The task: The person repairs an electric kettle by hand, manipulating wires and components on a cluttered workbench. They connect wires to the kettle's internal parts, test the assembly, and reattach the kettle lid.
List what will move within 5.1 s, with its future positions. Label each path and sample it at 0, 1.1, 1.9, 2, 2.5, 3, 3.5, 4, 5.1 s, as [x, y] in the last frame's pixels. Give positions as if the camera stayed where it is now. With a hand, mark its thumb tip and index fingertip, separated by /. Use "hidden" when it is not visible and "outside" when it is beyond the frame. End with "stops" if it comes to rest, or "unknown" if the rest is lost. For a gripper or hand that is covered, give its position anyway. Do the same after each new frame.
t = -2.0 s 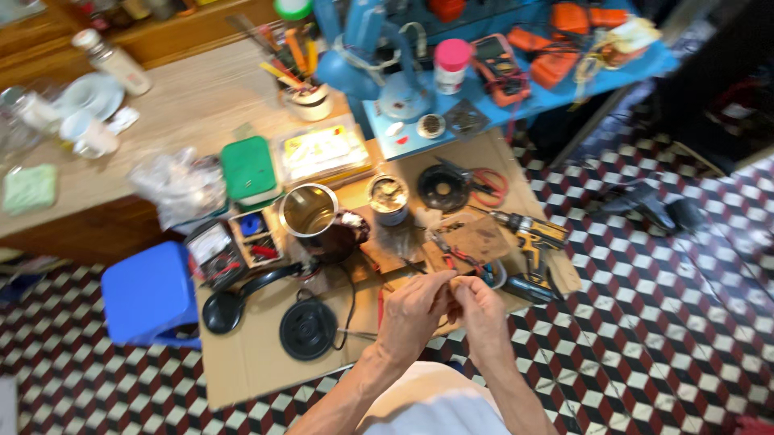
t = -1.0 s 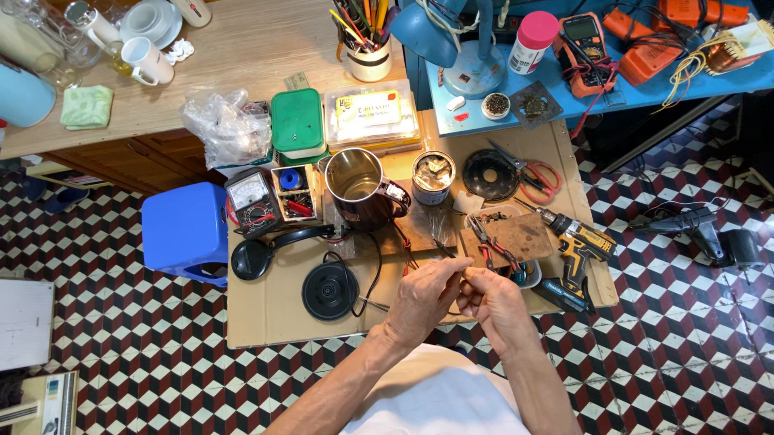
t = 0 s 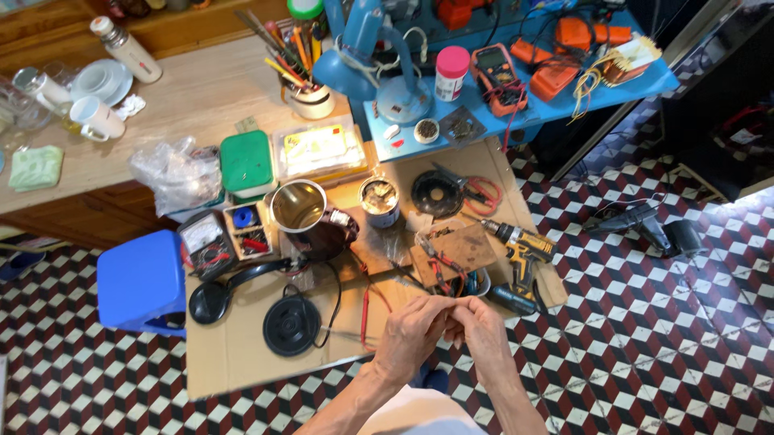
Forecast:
small wire component: [453, 304] [540, 245] [572, 226] [575, 224] hidden hidden hidden hidden hidden
left hand: [444, 319]/[450, 302] [539, 243]/[535, 243] [575, 230]/[578, 227] [570, 221]/[571, 218] [591, 137]/[587, 144] [590, 119]/[572, 93] [567, 95]/[552, 76] [558, 88]/[549, 87] [572, 71]/[560, 49]
right hand: [455, 306]/[446, 312] [594, 244]/[581, 263] [686, 220]/[663, 228] [663, 220]/[645, 230] [639, 130]/[626, 138] [605, 61]/[600, 59] [600, 79]/[593, 80] [586, 115]/[579, 101] [600, 90]/[595, 93]

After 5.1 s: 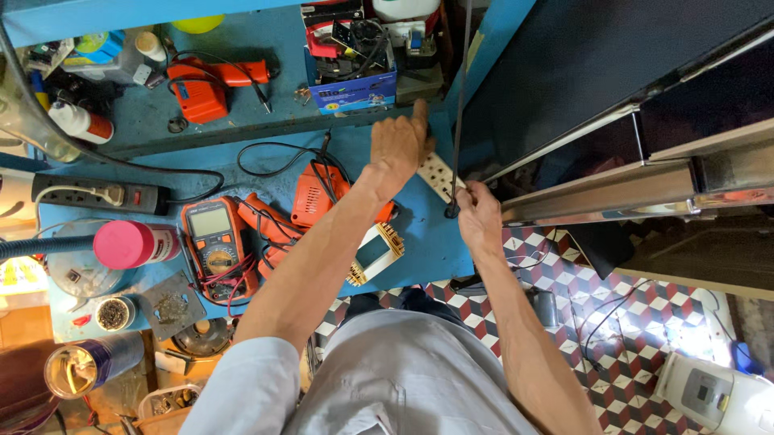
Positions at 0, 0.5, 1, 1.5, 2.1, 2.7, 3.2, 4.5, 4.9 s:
white power strip with dark cord: [439, 175] [474, 189] [415, 127] [432, 136] [479, 243] [429, 323] [379, 343] hidden hidden
left hand: [433, 141]/[419, 100] [440, 202]/[451, 189] [432, 121]/[432, 147] [444, 123]/[422, 157] [433, 179]/[433, 196] [424, 299]/[424, 315] [402, 371]/[404, 385] outside outside
right hand: [461, 186]/[462, 181] [462, 225]/[472, 209] [474, 175]/[481, 145] [465, 186]/[480, 147] [508, 293]/[497, 278] [541, 421]/[549, 409] [515, 353]/[519, 358] [758, 434]/outside [757, 339]/[762, 345]

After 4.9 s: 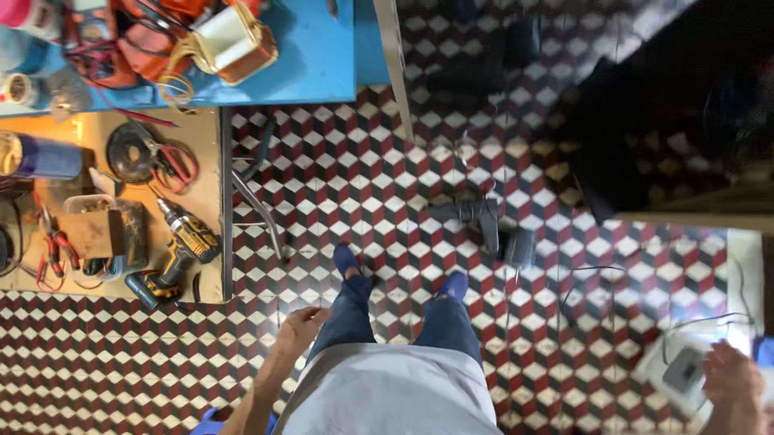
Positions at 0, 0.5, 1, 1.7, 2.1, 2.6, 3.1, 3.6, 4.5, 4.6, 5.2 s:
small black headlamp with white label: outside outside outside [207, 73] [65, 265] [3, 224] outside [32, 152] [53, 156] [22, 151] outside
small wire component: hidden [337, 206] hidden hidden [118, 370] outside outside [10, 140] outside outside outside
left hand: [323, 313]/[326, 313] [320, 218]/[335, 205] [227, 214]/[242, 205] [167, 309]/[182, 299] [104, 378]/[122, 370] outside outside outside/[17, 139] outside outside outside
right hand: [691, 310]/[694, 319] [409, 145]/[409, 132] outside [188, 30]/[194, 47] [55, 253]/[70, 251] outside/[12, 208] outside [28, 146]/[59, 148] [81, 160]/[82, 141] [47, 152]/[60, 145] outside

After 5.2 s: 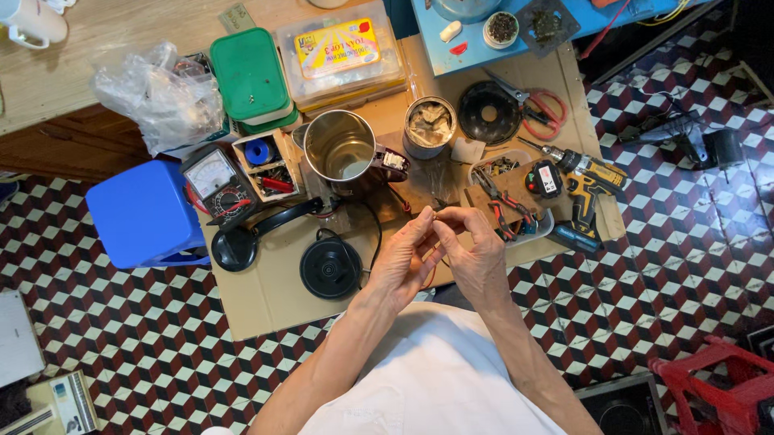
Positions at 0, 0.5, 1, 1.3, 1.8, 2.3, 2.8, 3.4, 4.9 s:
small wire component: [433, 215] [425, 223] [453, 222] [466, 240] [469, 256] [449, 255] [437, 248] [411, 233] [409, 234]
left hand: [421, 214]/[430, 219] [419, 217]/[429, 231] [442, 216]/[448, 232] [453, 233]/[461, 243] [457, 246]/[463, 256] [436, 248]/[442, 256] [427, 243]/[435, 252] [402, 229]/[413, 237] [399, 231]/[407, 237]
right hand: [438, 227]/[443, 216] [429, 234]/[432, 222] [455, 234]/[458, 229] [475, 247]/[475, 243] [481, 265]/[481, 260] [461, 267]/[462, 263] [445, 258]/[444, 254] [419, 245]/[419, 242] [415, 242]/[415, 238]

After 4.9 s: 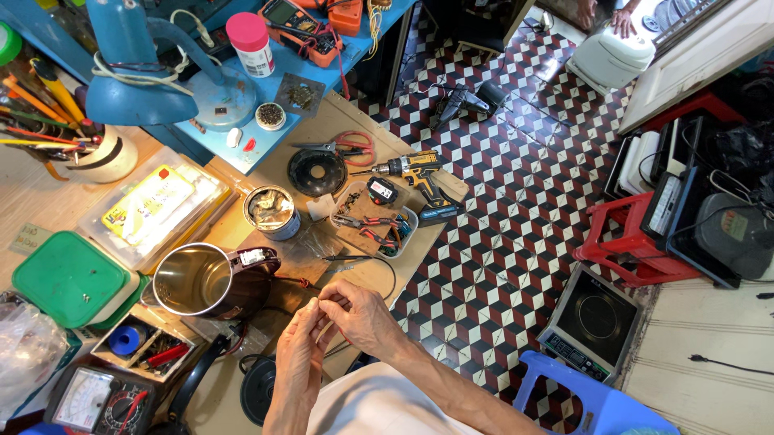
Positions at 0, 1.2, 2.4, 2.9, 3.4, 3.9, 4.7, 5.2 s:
small wire component: [318, 302] [320, 297] [319, 300] [321, 298] [322, 302] [313, 322] [305, 287] [307, 291]
left hand: [310, 305]/[322, 306] [312, 303]/[325, 301] [312, 305]/[325, 302] [313, 305]/[325, 304] [306, 311]/[320, 305] [143, 376]/[147, 366] [131, 303]/[107, 307] [111, 303]/[106, 308]
right hand: [323, 305]/[323, 301] [324, 297]/[326, 295] [325, 303]/[325, 293] [324, 299]/[328, 297] [334, 295]/[330, 295] [319, 316]/[319, 314] [310, 284]/[307, 282] [309, 287]/[308, 286]

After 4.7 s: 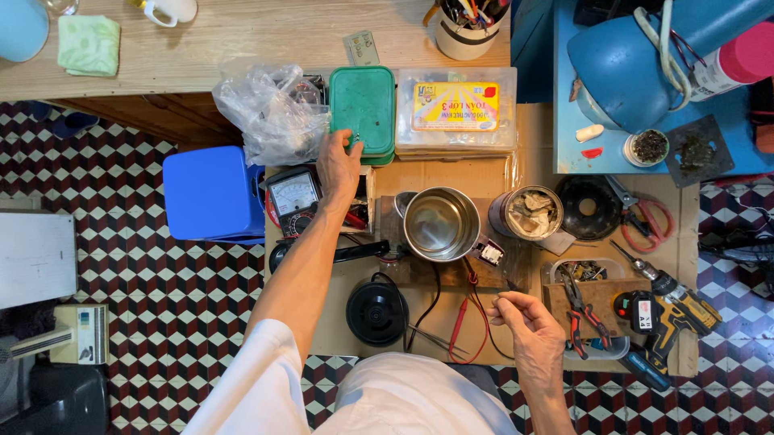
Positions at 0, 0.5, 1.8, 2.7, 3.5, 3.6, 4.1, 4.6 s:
small wire component: [496, 298] [493, 303] [537, 320] [566, 313] [530, 297] [532, 291] [532, 279] [533, 279]
left hand: [362, 147]/[347, 134] [353, 136]/[348, 136] [512, 305]/[518, 296] [543, 315]/[539, 296] [477, 296]/[481, 293] [479, 294]/[484, 290] [485, 283]/[494, 293] [486, 280]/[497, 291]
right hand: [505, 304]/[501, 296] [500, 304]/[496, 298] [553, 337]/[544, 330] [585, 310]/[576, 299] [547, 299]/[532, 289] [551, 293]/[535, 282] [560, 278]/[536, 272] [562, 277]/[537, 270]

